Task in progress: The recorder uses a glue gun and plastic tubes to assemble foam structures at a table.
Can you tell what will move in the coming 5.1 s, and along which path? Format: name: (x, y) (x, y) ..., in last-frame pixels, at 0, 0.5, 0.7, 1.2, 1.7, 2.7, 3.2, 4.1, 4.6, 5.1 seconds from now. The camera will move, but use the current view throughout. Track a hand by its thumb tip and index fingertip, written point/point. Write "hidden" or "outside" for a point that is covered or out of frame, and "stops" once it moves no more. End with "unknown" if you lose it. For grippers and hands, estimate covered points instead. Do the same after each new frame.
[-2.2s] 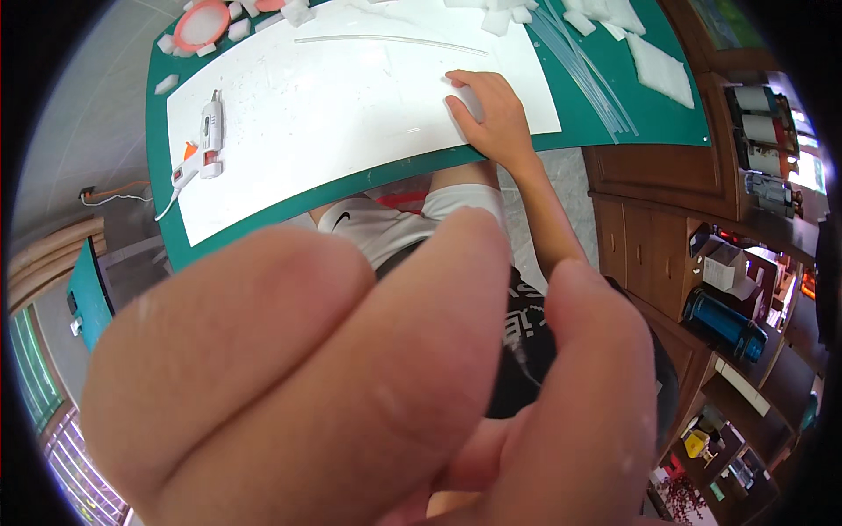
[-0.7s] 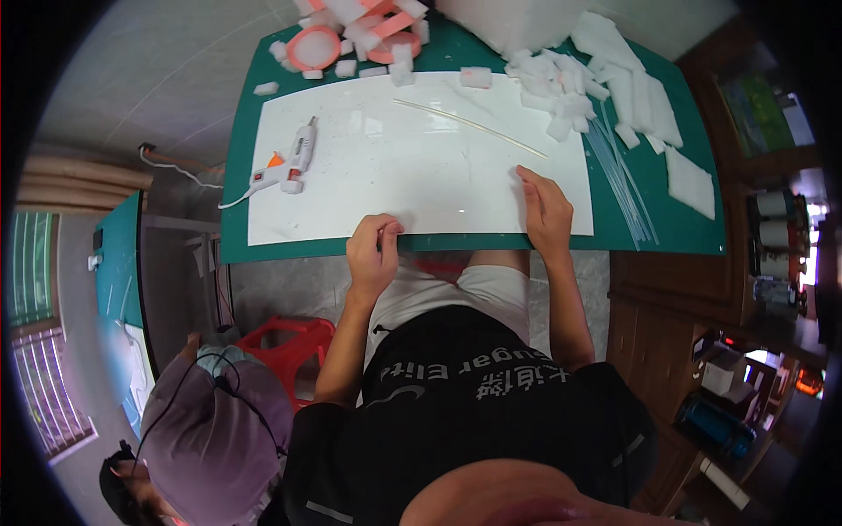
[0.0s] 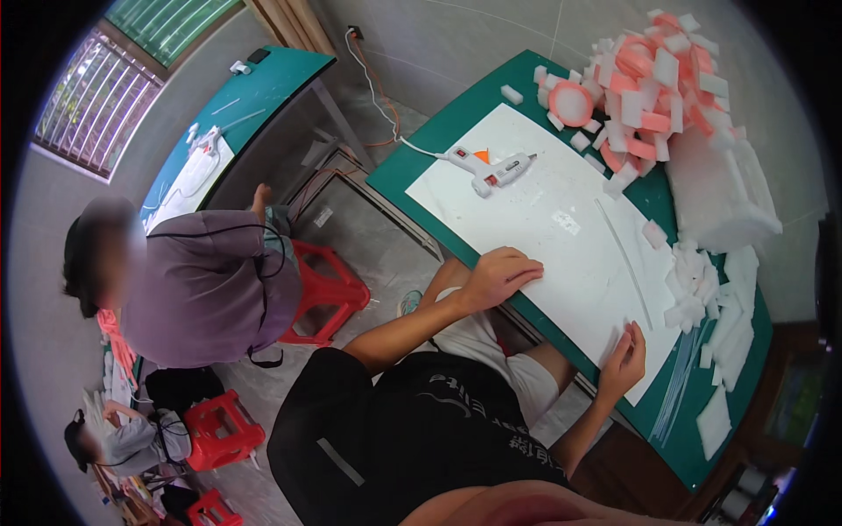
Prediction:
long translucent glue stick: hidden hidden hidden hidden hidden hidden (689, 389) (684, 372) (715, 396) (697, 404)
left hand: (535, 275)/(538, 268) (509, 260)/(511, 264) (506, 253)/(505, 250) (436, 205)/(439, 211) (389, 204)/(397, 203) (392, 242)/(397, 252) (455, 258)/(447, 263) (473, 255)/(465, 276) (468, 252)/(464, 275) (467, 259)/(462, 281)
right hand: (628, 335)/(634, 323) (620, 334)/(627, 326) (618, 334)/(626, 327) (622, 335)/(626, 327) (625, 335)/(626, 328) (630, 336)/(634, 327) (626, 337)/(633, 326) (661, 405)/(662, 410) (672, 423)/(669, 420) (668, 441)/(667, 439)

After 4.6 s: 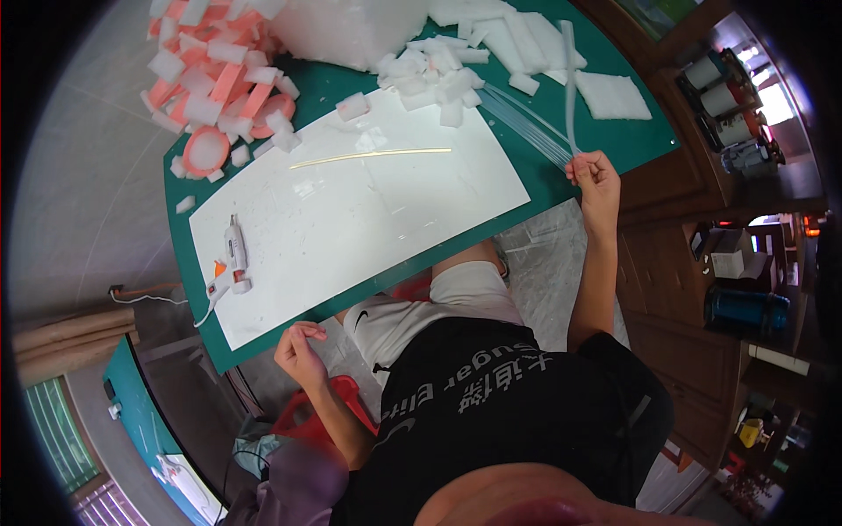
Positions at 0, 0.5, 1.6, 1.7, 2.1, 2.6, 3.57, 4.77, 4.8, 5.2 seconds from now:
long translucent glue stick: (570, 95) (569, 120) (585, 105) (584, 101) (574, 115) (658, 106) (568, 98) (312, 380) (317, 380) (370, 368)
left hand: (291, 325)/(314, 334) (297, 330)/(318, 338) (291, 314)/(313, 322) (294, 313)/(315, 321) (294, 308)/(316, 318) unknown
right hand: (578, 158)/(573, 159) (597, 170)/(594, 170) (601, 142)/(590, 134) (597, 145)/(586, 137) (585, 156)/(572, 153) (609, 150)/(594, 142) (598, 160)/(587, 159) (386, 331)/(376, 327) (385, 333)/(375, 330) (394, 342)/(384, 334)

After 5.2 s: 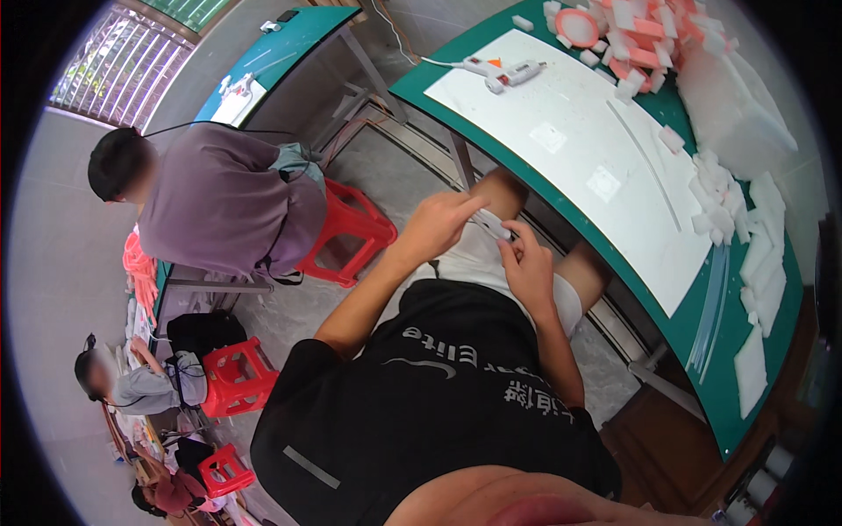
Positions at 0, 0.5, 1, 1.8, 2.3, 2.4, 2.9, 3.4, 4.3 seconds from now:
long translucent glue stick: (479, 220) (461, 239) (492, 243) (512, 245) (465, 205) (452, 198) (402, 154) (377, 135) (391, 149)
left hand: (466, 217)/(484, 203) (466, 232)/(468, 219) (489, 246)/(502, 233) (507, 238)/(513, 228) (485, 238)/(492, 228) (467, 229)/(474, 229) (401, 166)/(398, 175) (380, 157)/(378, 164) (384, 166)/(391, 177)
right hand: (501, 242)/(505, 230) (497, 272)/(498, 266) (504, 254)/(506, 252) (526, 256)/(529, 255) (489, 258)/(489, 253) (476, 253)/(476, 244) (529, 252)/(533, 243) (522, 266)/(523, 259) (527, 273)/(529, 263)

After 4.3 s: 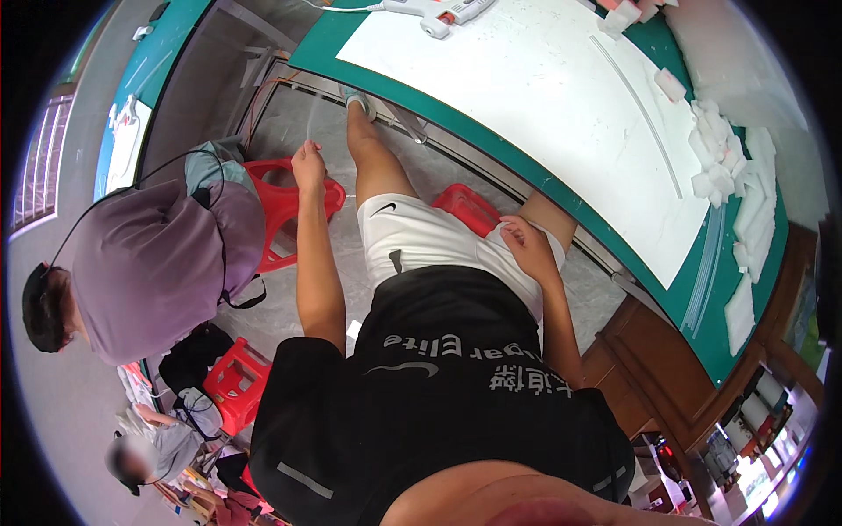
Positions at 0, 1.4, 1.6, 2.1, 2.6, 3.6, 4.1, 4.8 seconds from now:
long translucent glue stick: (312, 118) (566, 134) (581, 128) (619, 87) (626, 81) (636, 79) (647, 65) (655, 63)
left hand: (310, 141)/(322, 149) (490, 131)/(498, 120) (517, 106)/(529, 96) (567, 37)/(576, 31) (560, 32)/(566, 26) (563, 26)/(560, 19) (561, 27)/(558, 19) (571, 28)/(577, 9)
right hand: (503, 232)/(504, 219) (617, 177)/(633, 141) (626, 155)/(625, 140) (655, 146)/(658, 134) (676, 150)/(674, 141) (692, 153)/(688, 142) (703, 157)/(698, 147) (696, 153)/(694, 146)

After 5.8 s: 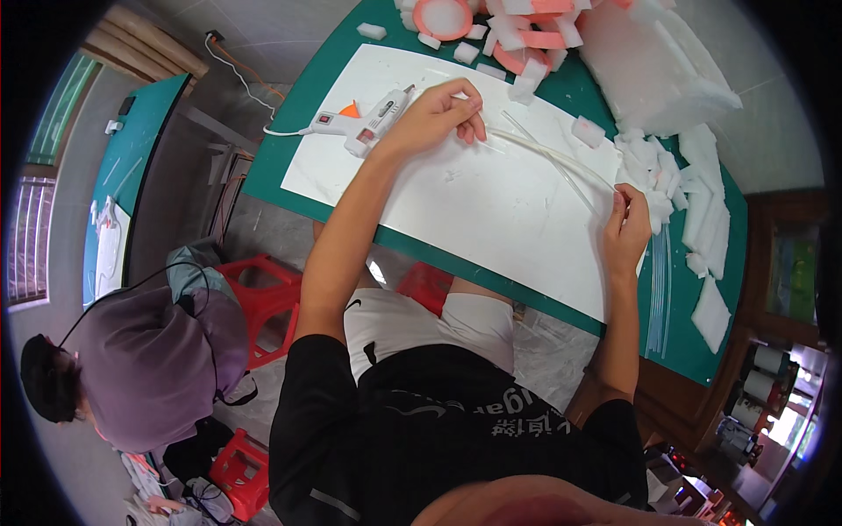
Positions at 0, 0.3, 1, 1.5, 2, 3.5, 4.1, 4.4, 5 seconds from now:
long translucent glue stick: (547, 151) (539, 151) (534, 147) (536, 150) (543, 146) (552, 143) (552, 140) (552, 140) (537, 134)
left hand: (478, 104)/(477, 111) (475, 100)/(480, 106) (462, 97)/(463, 91) (462, 115)/(468, 110) (472, 113)/(474, 108) (485, 113)/(487, 104) (484, 108)/(482, 98) (487, 108)/(481, 97) (463, 100)/(457, 99)
right hand: (619, 195)/(618, 187) (610, 193)/(606, 185) (601, 193)/(601, 183) (599, 193)/(601, 184) (606, 193)/(609, 185) (613, 191)/(616, 184) (614, 190)/(616, 183) (613, 190)/(616, 184) (602, 190)/(601, 187)

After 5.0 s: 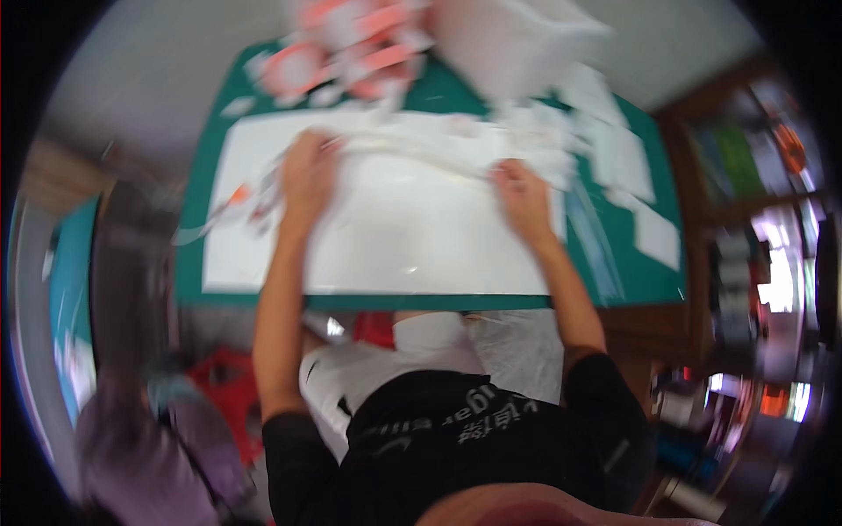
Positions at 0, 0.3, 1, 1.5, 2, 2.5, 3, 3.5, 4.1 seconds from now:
long translucent glue stick: (414, 147) (412, 146) (416, 146) (418, 153) (430, 158) (434, 159) (432, 154) stops
left hand: (335, 144)/(330, 145) (328, 141)/(321, 143) (332, 144)/(324, 149) (335, 146)/(320, 164) (364, 148)/(346, 160) (372, 153)/(355, 158) (359, 149)/(343, 160) (347, 150)/(343, 142) (354, 157)/(345, 151)
right hand: (497, 174)/(496, 171) (489, 177)/(492, 174) (483, 180)/(487, 178) (493, 174)/(491, 177) (504, 173)/(505, 171) (512, 168)/(512, 178) (504, 173)/(504, 181) (497, 170)/(504, 168) (501, 170)/(508, 164)

